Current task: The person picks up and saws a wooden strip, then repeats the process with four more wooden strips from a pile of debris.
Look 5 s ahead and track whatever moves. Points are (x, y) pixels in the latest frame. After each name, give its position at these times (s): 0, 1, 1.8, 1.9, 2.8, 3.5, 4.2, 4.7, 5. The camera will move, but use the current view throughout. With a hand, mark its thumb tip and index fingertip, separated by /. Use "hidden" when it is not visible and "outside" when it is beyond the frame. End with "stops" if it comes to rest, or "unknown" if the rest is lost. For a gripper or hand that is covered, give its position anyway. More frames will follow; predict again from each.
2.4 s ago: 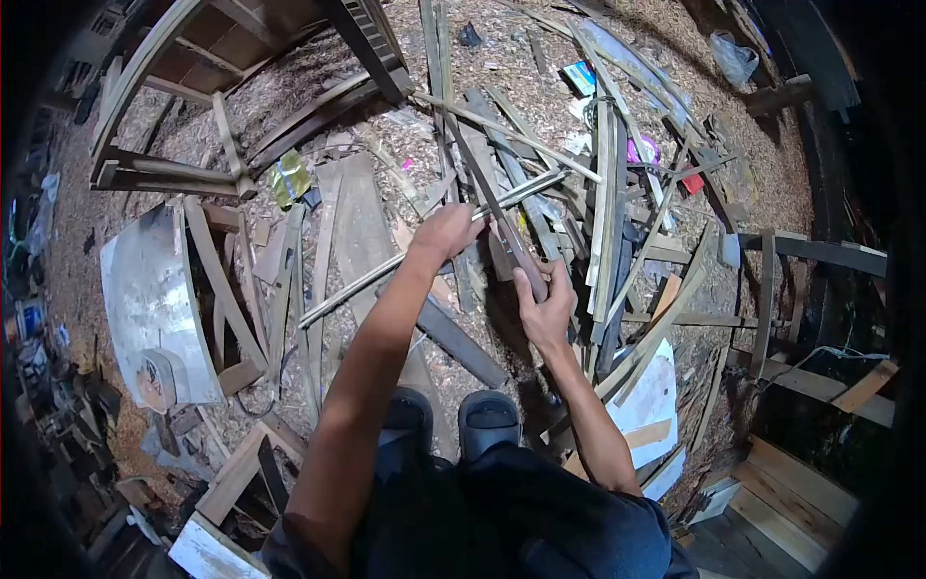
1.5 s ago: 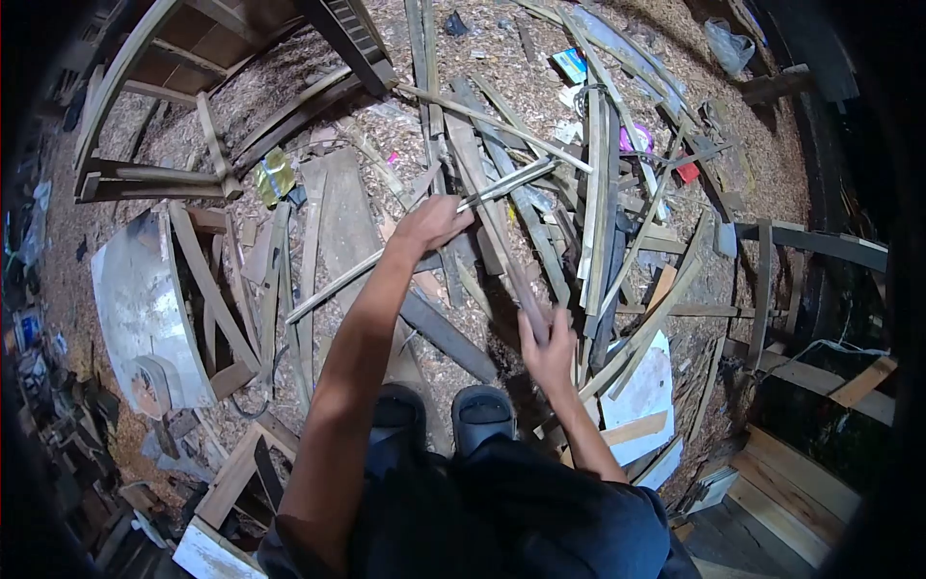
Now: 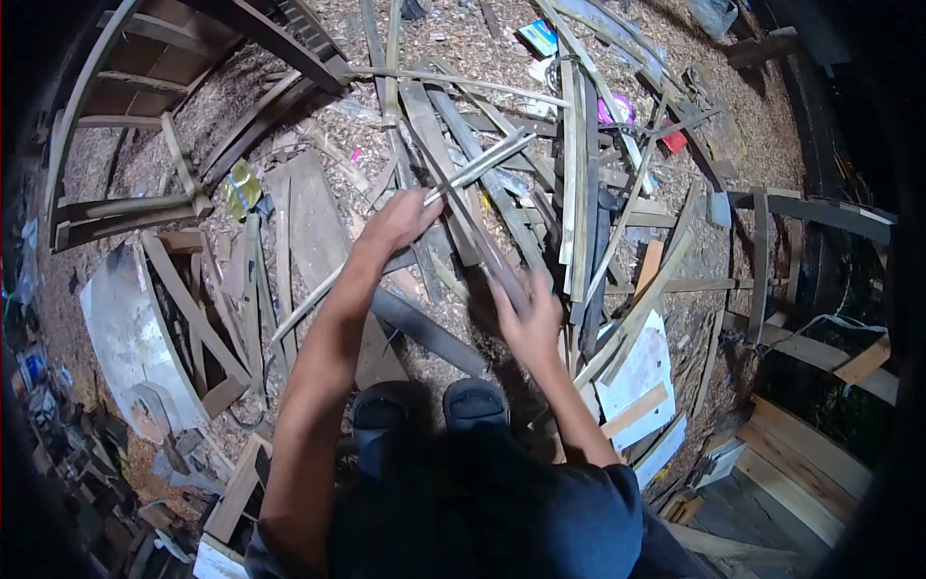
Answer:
hand saw with brown handle: (470, 232) (486, 268) (400, 258) (394, 285) (455, 274) (476, 286) (445, 324) stops
thin weathered wooden strip: (398, 226) (397, 222) (272, 333) (264, 335) (353, 333) (361, 340) (360, 333) (375, 321) (366, 310)
pale wooden strip: (398, 220) (398, 217) (267, 329) (254, 331) (274, 311) stops
whitish wooden strip: hidden hidden hidden hidden hidden hidden hidden (476, 241) (526, 249)
blue-grey wooden slat: (492, 185) (492, 185) (492, 185) (492, 185) (492, 185) (492, 185) (496, 195) (465, 273) (486, 311)
left hand: (439, 205)/(430, 205) (440, 201)/(423, 204) (284, 286)/(273, 291) (260, 299)/(251, 301) (369, 305)/(362, 298) (378, 302)/(368, 305) (378, 293)/(366, 300) (398, 261)/(390, 273) (383, 260)/(376, 269)
right hand: (497, 284)/(515, 285) (507, 324)/(527, 318) (440, 326)/(461, 315) (427, 336)/(449, 323) (475, 329)/(492, 319) (504, 304)/(518, 297) (516, 194)/(517, 188) (502, 261)/(510, 264) (594, 301)/(587, 296)

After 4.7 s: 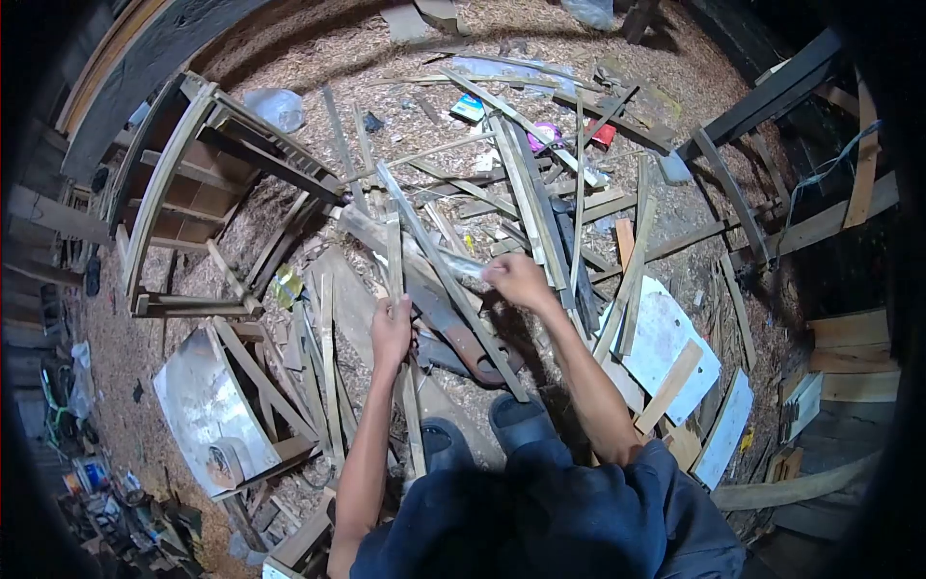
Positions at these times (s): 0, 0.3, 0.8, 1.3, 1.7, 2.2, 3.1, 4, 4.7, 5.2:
thin weathered wooden strip: (402, 345) (393, 336) (395, 345) (392, 348) (394, 336) (406, 319) (401, 302) (408, 314) (408, 313) (396, 303)
whitish wooden strip: (460, 266) (491, 255) (501, 249) (462, 270) (440, 308) (415, 310) (409, 304) (414, 315) (412, 315) (400, 305)
blue-grey wooden slat: (447, 279) (462, 291) stops
left hand: (406, 293)/(406, 308) (395, 293)/(394, 307) (395, 295)/(392, 305) (387, 304)/(390, 308) (370, 288)/(376, 292) (390, 281)/(396, 285) (376, 251)/(373, 259) (383, 257)/(381, 263) (385, 250)/(400, 260) (384, 252)/(404, 261)
right hand: (483, 274)/(493, 276) (558, 271)/(555, 273) (570, 312)/(585, 291) (515, 347)/(509, 341) (469, 383)/(454, 378) (453, 356)/(437, 361) (449, 363)/(441, 370) (442, 383)/(440, 391) (444, 385)/(441, 386) (482, 385)/(483, 369)

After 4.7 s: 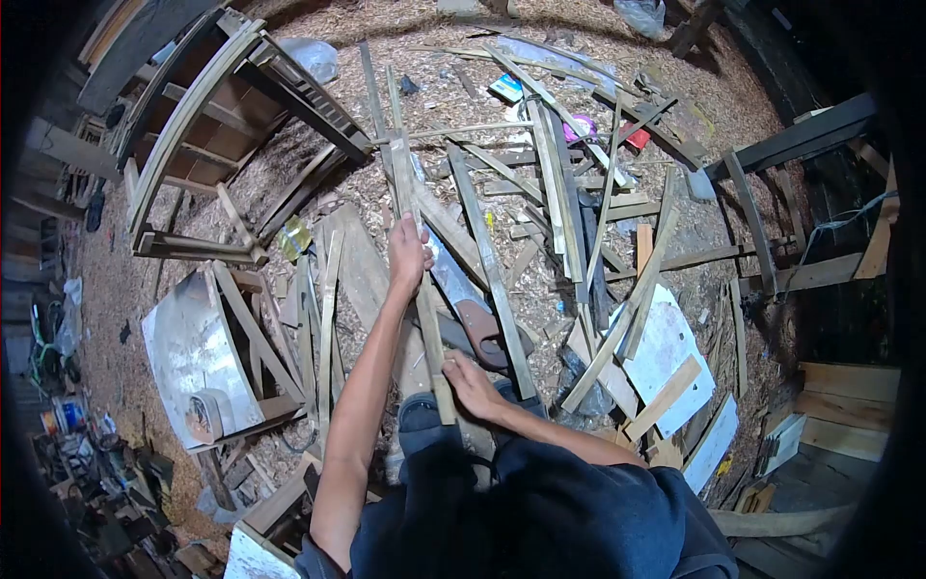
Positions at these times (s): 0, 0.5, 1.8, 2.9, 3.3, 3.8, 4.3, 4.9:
hand saw with brown handle: (460, 294) (469, 291) (472, 276) (485, 187) (463, 179) (440, 173) (436, 169) (440, 150)
thin weathered wooden strip: (420, 282) (410, 269) (408, 274) (408, 244) (409, 240) stops
whitish wooden strip: (424, 285) (415, 272) (413, 276) (411, 239) (412, 235) stops
left hand: (407, 214)/(420, 227) (406, 215)/(424, 228) (409, 237)/(419, 271) (437, 233)/(425, 214) (425, 223)/(424, 217) (443, 223)/(426, 213) (435, 229)/(424, 227) (426, 225)/(425, 229)
right hand: (446, 362)/(443, 363) (483, 367)/(487, 351) (493, 328)/(509, 327) (499, 287)/(513, 284) (492, 283)/(508, 279) (482, 280)/(496, 277) (482, 296)/(488, 293) (496, 291)/(500, 299)

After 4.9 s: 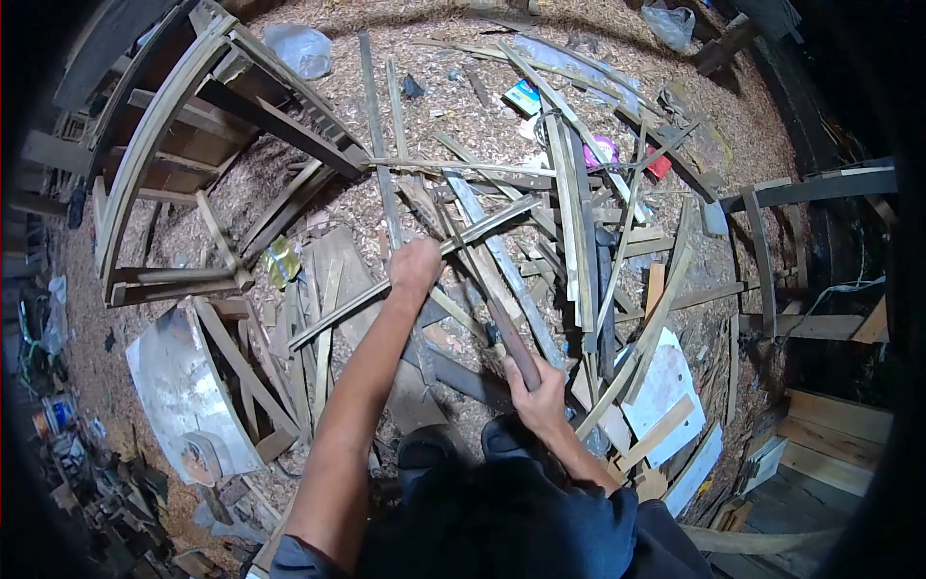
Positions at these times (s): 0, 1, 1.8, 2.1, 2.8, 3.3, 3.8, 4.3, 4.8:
hand saw with brown handle: (492, 297) (465, 254) (460, 248) (466, 253) (467, 247) (466, 247) (465, 246) (461, 244) (470, 264)
right hand: (510, 360)/(512, 363) (480, 302)/(495, 320) (485, 306)/(493, 315) (488, 308)/(497, 319) (487, 303)/(496, 311) (488, 303)/(498, 313) (489, 302)/(497, 310) (486, 304)/(495, 312) (484, 323)/(488, 321)

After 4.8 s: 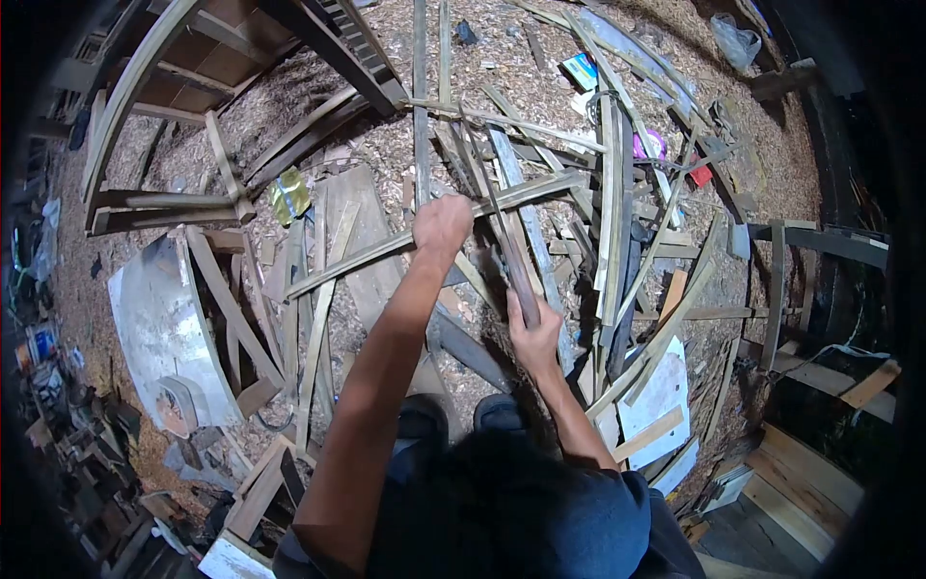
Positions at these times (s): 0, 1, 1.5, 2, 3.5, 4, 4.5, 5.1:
hand saw with brown handle: (503, 232) (543, 280) (497, 196) (494, 182) (548, 275) (533, 236) (557, 257) (522, 270)
thin weathered wooden strip: (431, 232) (436, 218) (433, 222) (431, 221) (431, 215) (428, 220) (429, 210) (395, 287)
whitish wooden strip: (433, 226) (440, 213) (434, 215) (430, 213) (435, 209) (434, 216) (436, 206) (393, 291)
left hand: (454, 214)/(455, 218) (464, 211)/(453, 207) (468, 213)/(450, 210) (463, 214)/(452, 209) (466, 211)/(453, 203) (462, 212)/(456, 207) (467, 203)/(454, 193) (442, 268)/(413, 268)
right hand: (509, 298)/(512, 296) (544, 352)/(545, 350) (512, 259)/(516, 271) (536, 244)/(531, 259) (544, 344)/(547, 327) (528, 289)/(529, 290) (545, 313)/(545, 303) (525, 335)/(520, 330)

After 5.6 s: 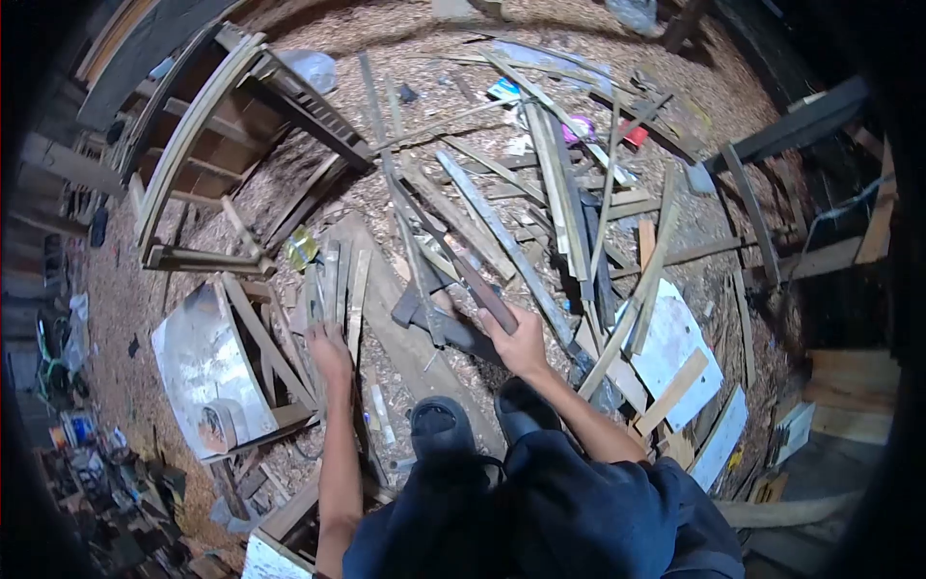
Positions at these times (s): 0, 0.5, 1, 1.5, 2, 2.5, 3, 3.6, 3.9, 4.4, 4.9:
hand saw with brown handle: (456, 263) (486, 256) (498, 272) stops
thin weathered wooden strip: (331, 347) (377, 331) (418, 327) (426, 319) (438, 299) (434, 307) (440, 287) (456, 273) (467, 271) (457, 277) (459, 278)
whitish wooden strip: (318, 340) (357, 319) stops
yellowish wooden strip: (548, 177) (548, 177) (550, 180) (517, 209) (472, 276) (473, 258) (470, 267) (464, 281) (467, 279) (462, 282) (461, 284)
left hand: (334, 326)/(324, 323) (394, 301)/(382, 300) (428, 305)/(418, 304) (435, 290)/(430, 304) (450, 250)/(449, 275) (440, 242)/(440, 258) (457, 223)/(448, 233) (481, 225)/(463, 217) (486, 235)/(468, 226) (482, 231)/(459, 227) (484, 228)/(463, 227)
right hand: (483, 314)/(488, 314) (504, 311)/(510, 315) (561, 260)/(577, 246) (507, 309)/(508, 317) (449, 398)/(458, 400) (444, 385)/(439, 379) (438, 380)/(434, 385) (430, 399)/(431, 408) (429, 398)/(431, 407) (432, 391)/(427, 394) (437, 388)/(423, 389)

